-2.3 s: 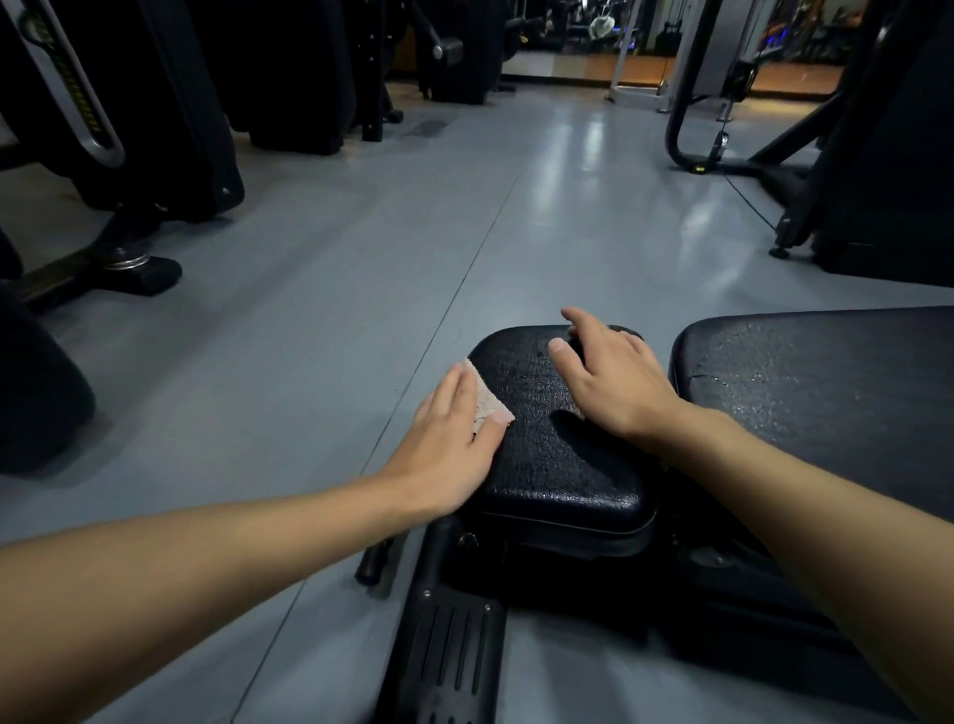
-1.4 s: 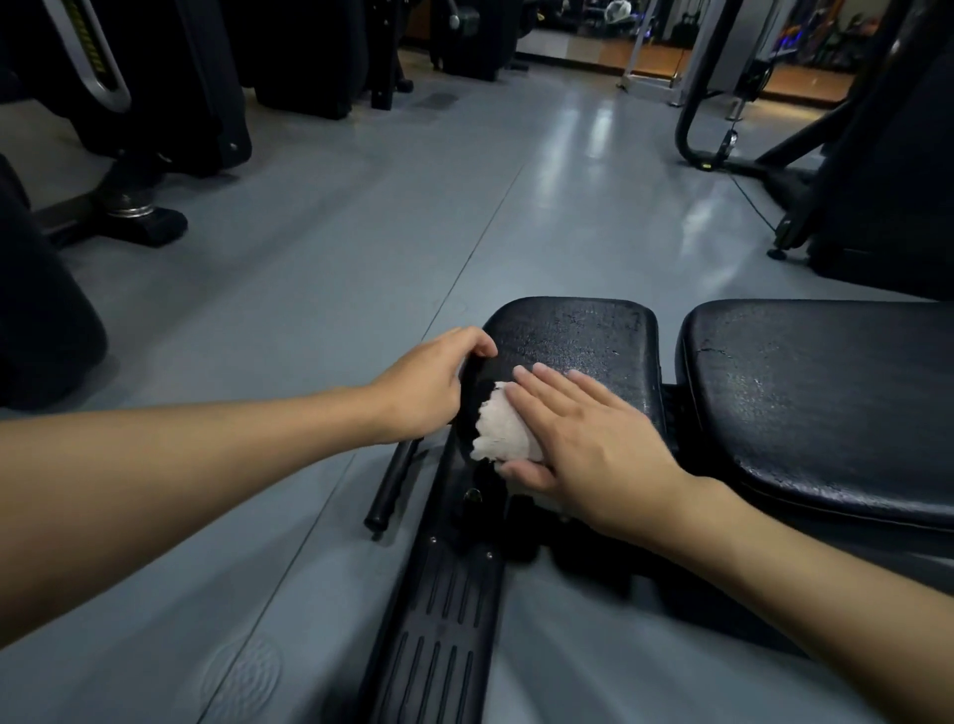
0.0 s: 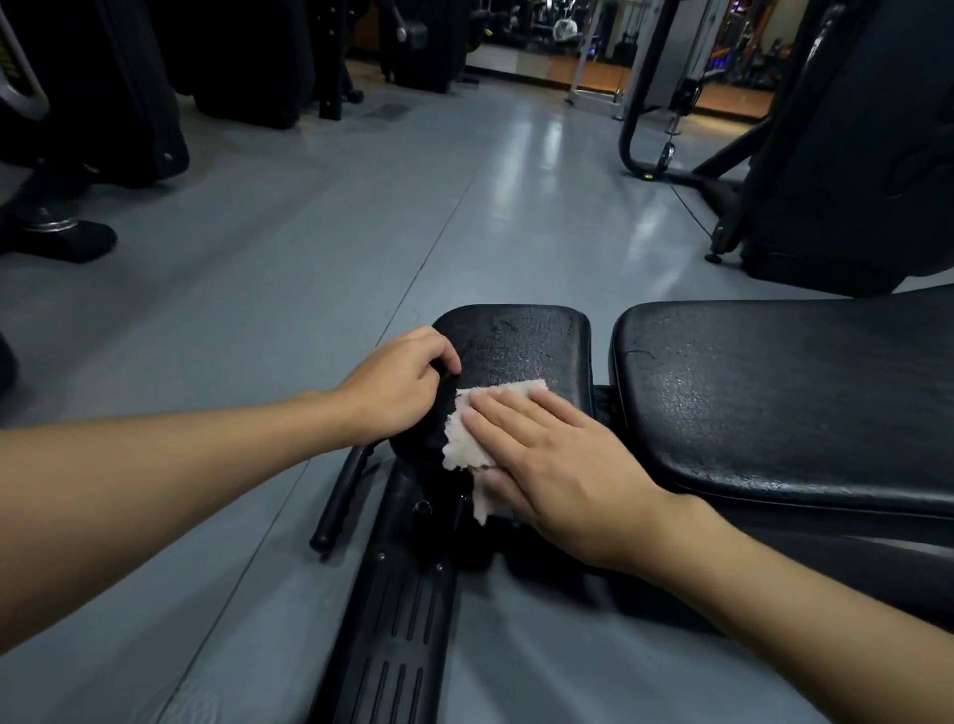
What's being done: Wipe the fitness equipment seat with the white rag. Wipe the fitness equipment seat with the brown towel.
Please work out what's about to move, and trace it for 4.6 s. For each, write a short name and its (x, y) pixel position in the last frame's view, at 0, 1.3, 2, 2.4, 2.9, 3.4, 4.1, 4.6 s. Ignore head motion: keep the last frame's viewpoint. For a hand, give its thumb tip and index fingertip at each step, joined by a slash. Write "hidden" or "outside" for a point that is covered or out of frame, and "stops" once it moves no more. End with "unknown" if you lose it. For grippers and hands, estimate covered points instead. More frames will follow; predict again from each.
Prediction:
white rag: (489, 430) (520, 346) (510, 400) (546, 382) outside hidden hidden hidden
left hand: (418, 368)/(456, 373) (422, 356)/(460, 349) (480, 357)/(499, 363) (520, 353)/(526, 374) outside unknown
right hand: (476, 468)/(471, 410) (493, 368)/(489, 348) (485, 452)/(494, 401) (586, 373)/(570, 369) unknown

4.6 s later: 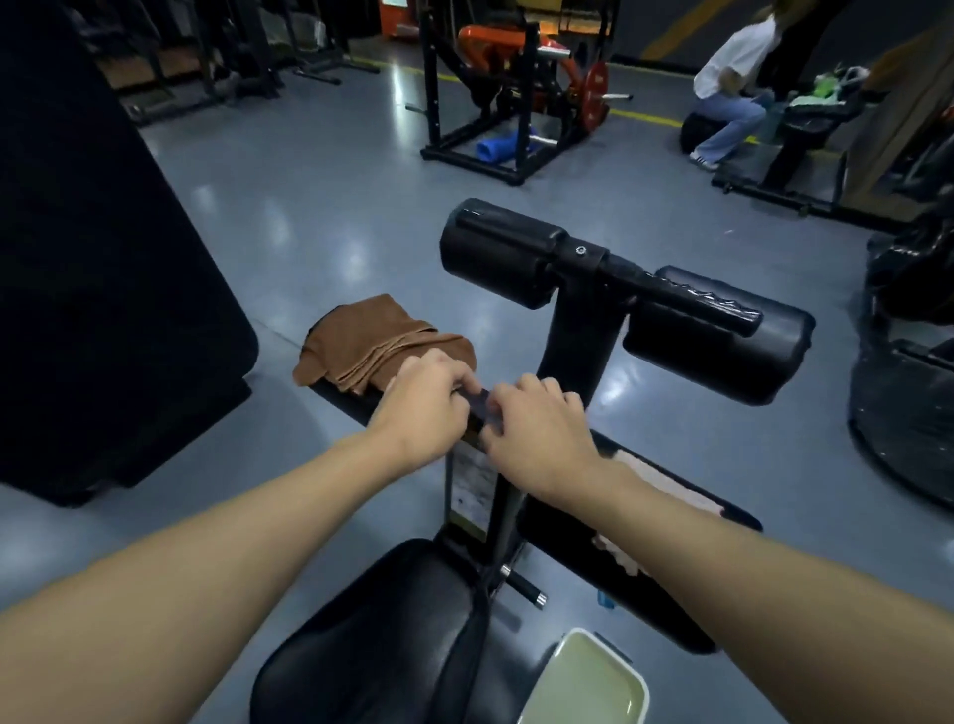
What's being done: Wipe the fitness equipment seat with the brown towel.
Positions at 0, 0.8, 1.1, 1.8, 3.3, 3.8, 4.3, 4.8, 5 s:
brown towel: (380, 345) (354, 346) (316, 417) (407, 636) (428, 616) (425, 640) (408, 626) (410, 711) (380, 638)
left hand: (450, 396)/(481, 393) (344, 337)/(335, 340) (295, 409)/(283, 404) (331, 693)/(320, 642) outside/(346, 669) outside/(325, 698) outside/(316, 692) outside/(277, 712) outside/(277, 710)
right hand: (487, 417)/(492, 408) (402, 347)/(377, 341) (347, 416)/(324, 413) (340, 684)/(339, 628) (376, 647)/(372, 596) (362, 675)/(359, 617) (337, 669)/(338, 614) outside/(332, 687) (298, 685)/(298, 633)

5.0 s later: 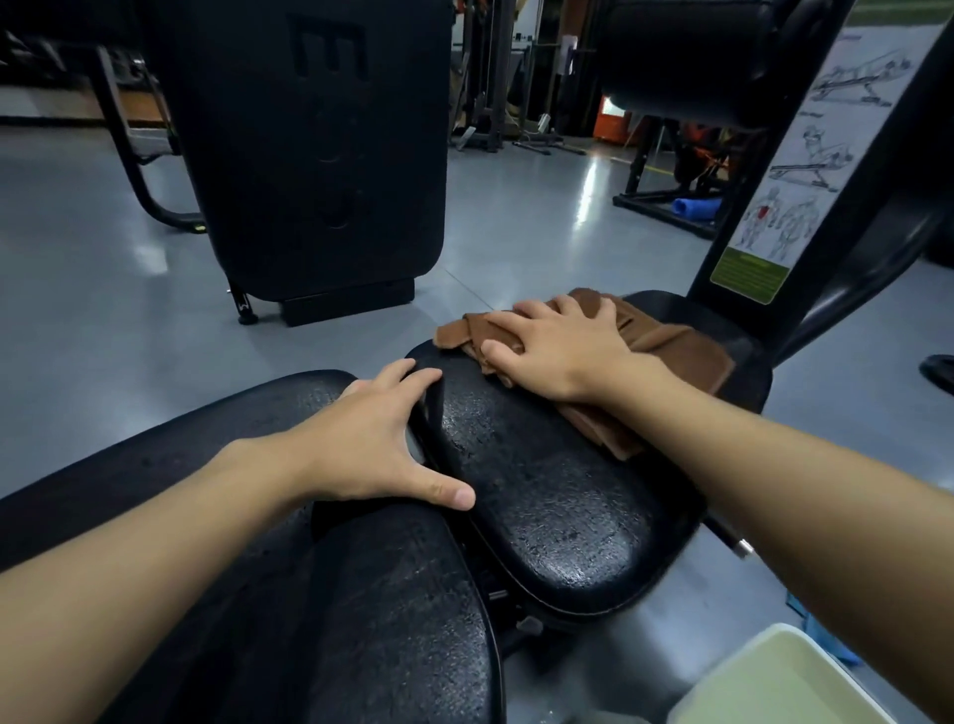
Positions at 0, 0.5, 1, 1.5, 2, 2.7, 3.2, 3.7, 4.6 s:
brown towel: (589, 361) (597, 411) (575, 409) (522, 366) (579, 492) (677, 381) (622, 448) (675, 364) (640, 349)
left hand: (470, 507)/(442, 366) (479, 503)/(445, 368) (462, 488)/(418, 372) (459, 485)/(395, 357) (380, 412)/(419, 370) (462, 441)/(427, 373) (402, 395)/(415, 368) (446, 444)/(408, 365) (447, 446)/(388, 343)
right hand: (483, 341)/(485, 316) (491, 406)/(493, 354) (466, 398)/(467, 351) (416, 361)/(425, 331) (483, 530)/(472, 443) (631, 363)/(628, 325) (533, 464)/(526, 389) (594, 333)/(597, 303) (558, 321)/(555, 303)

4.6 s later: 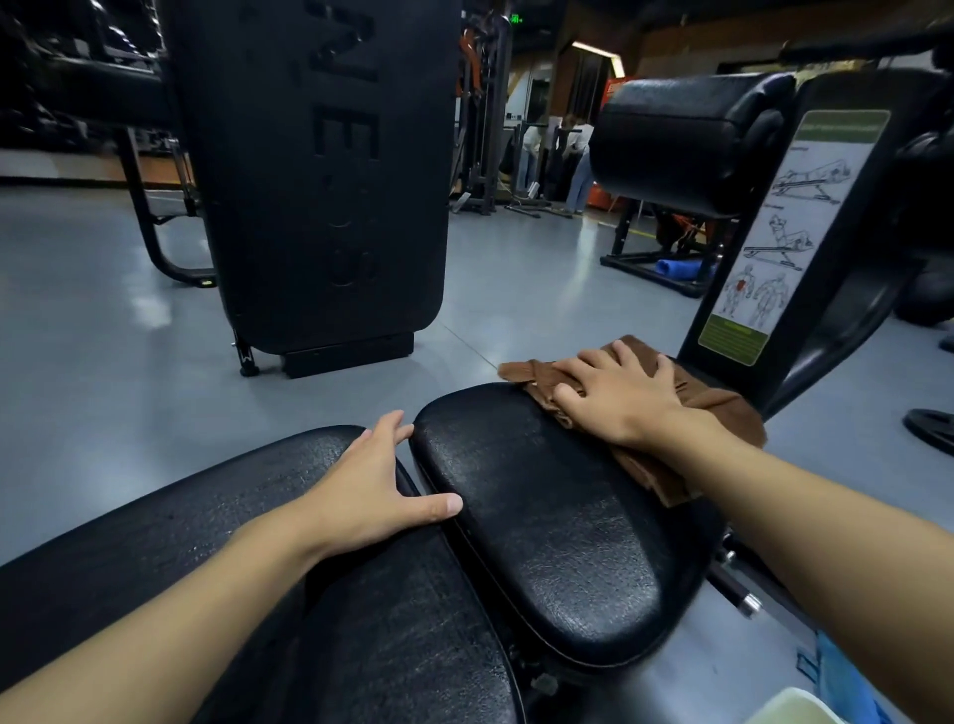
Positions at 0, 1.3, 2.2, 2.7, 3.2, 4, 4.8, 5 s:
brown towel: (638, 406) (663, 385) (699, 482) (636, 573) (695, 429) (537, 396) (508, 459) (528, 481)
left hand: (463, 499)/(406, 400) (481, 524)/(464, 429) (485, 536)/(467, 433) (485, 534)/(466, 433) (484, 537)/(467, 429) (491, 535)/(449, 426) (396, 429)/(407, 417) (400, 431)/(418, 419)
right hand: (562, 380)/(557, 363) (587, 346)/(602, 350) (673, 462)/(690, 430) (626, 577)/(641, 513) (670, 402)/(681, 370) (451, 394)/(449, 384) (430, 496)/(413, 481) (451, 543)/(424, 495)

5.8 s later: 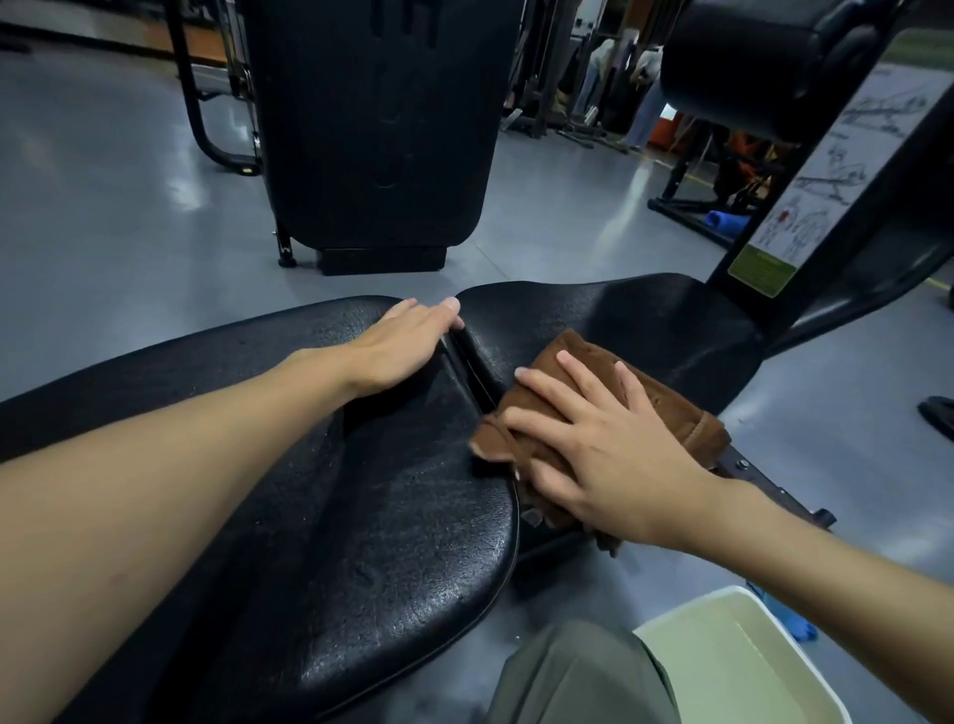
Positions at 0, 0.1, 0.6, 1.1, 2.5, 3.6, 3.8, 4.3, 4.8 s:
brown towel: (596, 433) (582, 414) (430, 324) (437, 385) (379, 350) (362, 402) (380, 415) (398, 410) (379, 409)
left hand: (450, 296)/(465, 331) (444, 289)/(455, 321) (337, 364)/(351, 326) (294, 413)/(281, 373) (207, 477)/(245, 396) (209, 461)/(227, 379) (245, 418)/(269, 341) (321, 387)/(330, 374) (332, 341)/(330, 353)
right hand: (526, 464)/(501, 418) (492, 392)/(477, 355) (350, 283)/(348, 280) (350, 387)/(350, 340) (309, 342)/(334, 308) (287, 401)/(300, 352) (306, 396)/(304, 332) (386, 401)/(368, 385) (418, 316)/(414, 322)

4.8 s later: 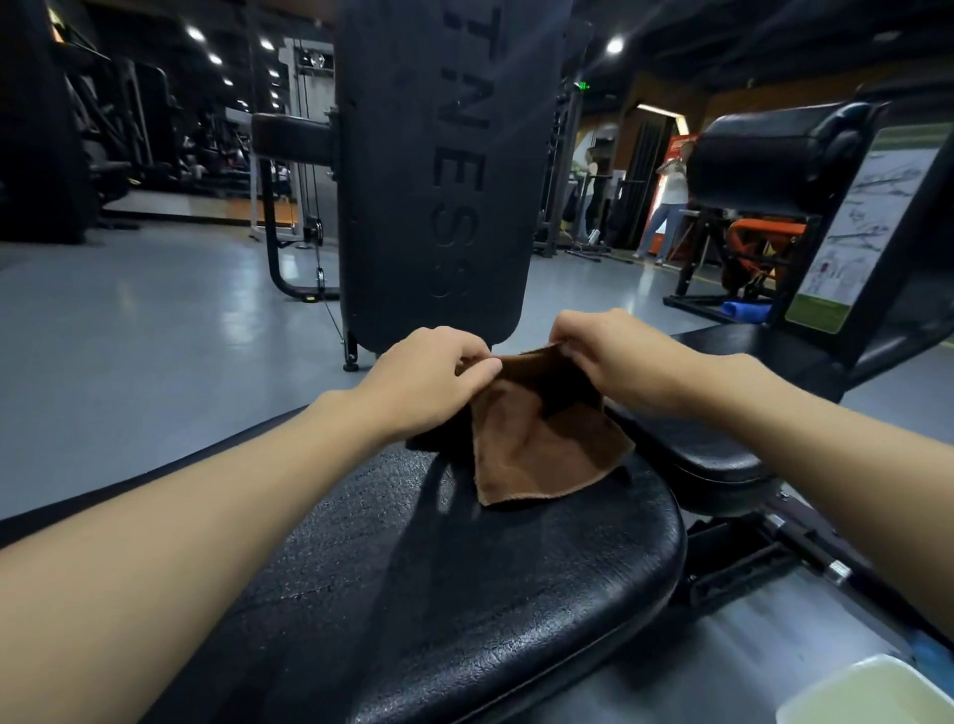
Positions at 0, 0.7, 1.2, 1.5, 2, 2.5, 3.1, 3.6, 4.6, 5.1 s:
brown towel: (534, 422) (531, 470) (494, 423) (454, 377) (488, 497) (454, 464) (418, 403) (445, 591) (376, 414) (374, 641)
left hand: (499, 364)/(492, 378) (411, 463)/(426, 428) (369, 486)/(374, 431) (360, 486)/(373, 428) (353, 488)/(371, 428) (300, 535)/(338, 437) (297, 532)/(328, 436) (294, 538)/(321, 442) (259, 565)/(288, 452) (251, 564)/(278, 456)
right hand: (562, 343)/(556, 350) (495, 487)/(490, 436) (434, 440)/(450, 403) (397, 384)/(419, 364) (428, 523)/(457, 466) (388, 483)/(420, 436) (366, 419)/(386, 393) (369, 652)/(400, 546) (322, 434)/(347, 404) outside/(325, 604)

